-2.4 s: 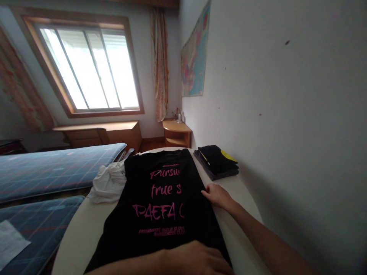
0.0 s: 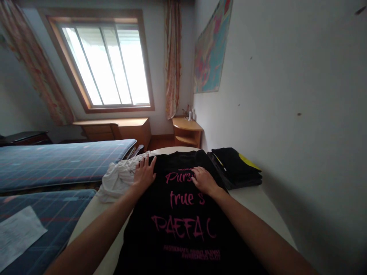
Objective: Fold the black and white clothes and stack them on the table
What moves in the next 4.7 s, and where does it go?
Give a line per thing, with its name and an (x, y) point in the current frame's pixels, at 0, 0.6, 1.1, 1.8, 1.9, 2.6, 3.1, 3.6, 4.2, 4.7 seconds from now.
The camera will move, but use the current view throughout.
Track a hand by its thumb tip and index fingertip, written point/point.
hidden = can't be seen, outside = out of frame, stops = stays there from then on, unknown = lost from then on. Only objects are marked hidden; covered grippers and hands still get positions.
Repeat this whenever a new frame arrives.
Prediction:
black T-shirt with pink lettering: (182, 209) (181, 207) (181, 206) (181, 205) (181, 206) (180, 203) (180, 202) stops
left hand: (154, 173)/(155, 157) (132, 168)/(131, 162) (136, 179)/(137, 168) (134, 183)/(135, 179) (131, 182)/(133, 179) (121, 152)/(119, 148) (130, 145)/(132, 140) (156, 147)/(157, 140) (151, 183)/(152, 170) (143, 185)/(151, 180)
right hand: (192, 178)/(191, 170) (188, 177)/(189, 174) (188, 176)/(188, 175) (188, 177)/(188, 175) (188, 177)/(188, 175) (188, 177)/(188, 176) (157, 192)/(159, 179) (168, 164)/(166, 163) (171, 168)/(170, 163) (170, 171)/(170, 166)

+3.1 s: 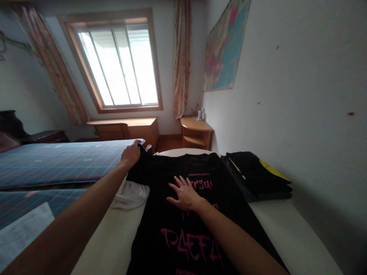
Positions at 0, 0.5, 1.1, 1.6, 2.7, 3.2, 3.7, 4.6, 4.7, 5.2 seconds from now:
black T-shirt with pink lettering: (192, 212) (193, 212) (193, 214) (195, 214) (194, 209) (194, 210) (197, 211) (208, 214) stops
left hand: (139, 147)/(140, 142) (166, 150)/(167, 142) (160, 190)/(161, 175) (152, 191)/(160, 185) (154, 187)/(158, 186) (156, 186)/(155, 183) (166, 192)/(169, 183) (201, 205)/(204, 197) (194, 194)/(198, 191) (181, 181)/(183, 176)
right hand: (167, 200)/(168, 184) (178, 168)/(176, 167) (181, 172)/(180, 167) (180, 176)/(180, 171) (160, 163)/(164, 159) (157, 168)/(161, 161) (168, 167)/(167, 158) (196, 169)/(193, 161) (197, 169)/(195, 163) (210, 173)/(216, 171)

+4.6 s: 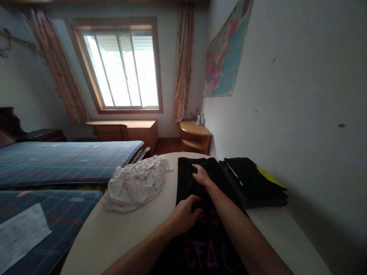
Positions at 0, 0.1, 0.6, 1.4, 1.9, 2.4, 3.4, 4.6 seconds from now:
black T-shirt with pink lettering: (205, 220) (205, 220) (202, 220) (194, 210) (193, 226) (195, 252) (204, 237) (202, 225)
left hand: (199, 210)/(202, 202) (192, 199)/(195, 196) (179, 185)/(181, 180) (178, 173)/(180, 170) (171, 207)/(167, 206) (156, 235)/(157, 213) outside outside
right hand: (194, 173)/(191, 165) (195, 173)/(193, 167) (208, 178)/(214, 176) (202, 170)/(204, 168) (196, 196)/(196, 188) (192, 256)/(188, 227) (202, 202)/(199, 199) (196, 181)/(193, 177)

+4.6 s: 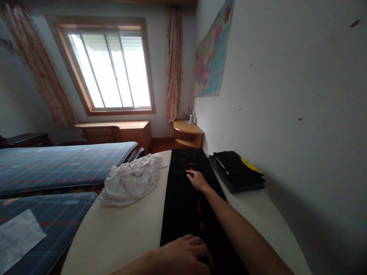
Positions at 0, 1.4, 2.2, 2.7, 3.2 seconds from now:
left hand: outside (206, 273)/(211, 268) outside/(217, 266) (207, 274)/(215, 270) (203, 267)/(219, 261)

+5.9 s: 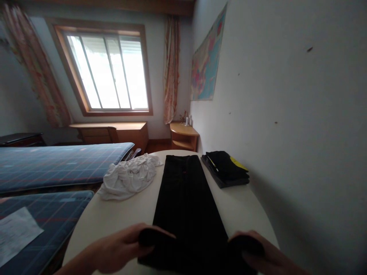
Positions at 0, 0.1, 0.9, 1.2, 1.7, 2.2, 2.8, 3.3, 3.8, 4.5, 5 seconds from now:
black T-shirt with pink lettering: hidden (189, 211) (186, 192) (185, 191) (185, 198) (187, 224) (188, 224) (187, 220) (187, 213) (186, 205) (187, 209)

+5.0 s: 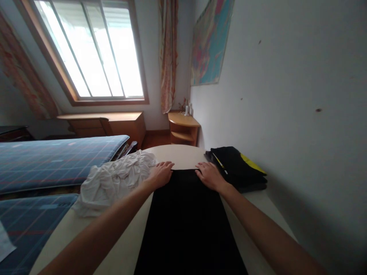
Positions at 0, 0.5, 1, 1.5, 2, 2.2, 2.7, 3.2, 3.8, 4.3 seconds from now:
black T-shirt with pink lettering: (188, 224) (188, 230) (187, 227) (187, 223) (190, 228) (190, 240) (186, 242) (188, 246) (188, 243) (183, 242)
left hand: (173, 173)/(175, 165) (174, 178)/(172, 170) (168, 178)/(169, 174) (167, 171)/(169, 167) (162, 178)/(165, 172) (153, 198)/(161, 192) (131, 266)/(155, 256) (167, 242)/(167, 247) (180, 227)/(180, 202) (166, 212)/(163, 198)
right hand: (196, 172)/(195, 167) (194, 184)/(197, 173) (195, 182)/(196, 171) (198, 175)/(198, 167) (204, 181)/(203, 175) (211, 199)/(208, 194) (230, 265)/(211, 251) (201, 258)/(212, 260) (185, 238)/(191, 205) (195, 224)/(198, 205)

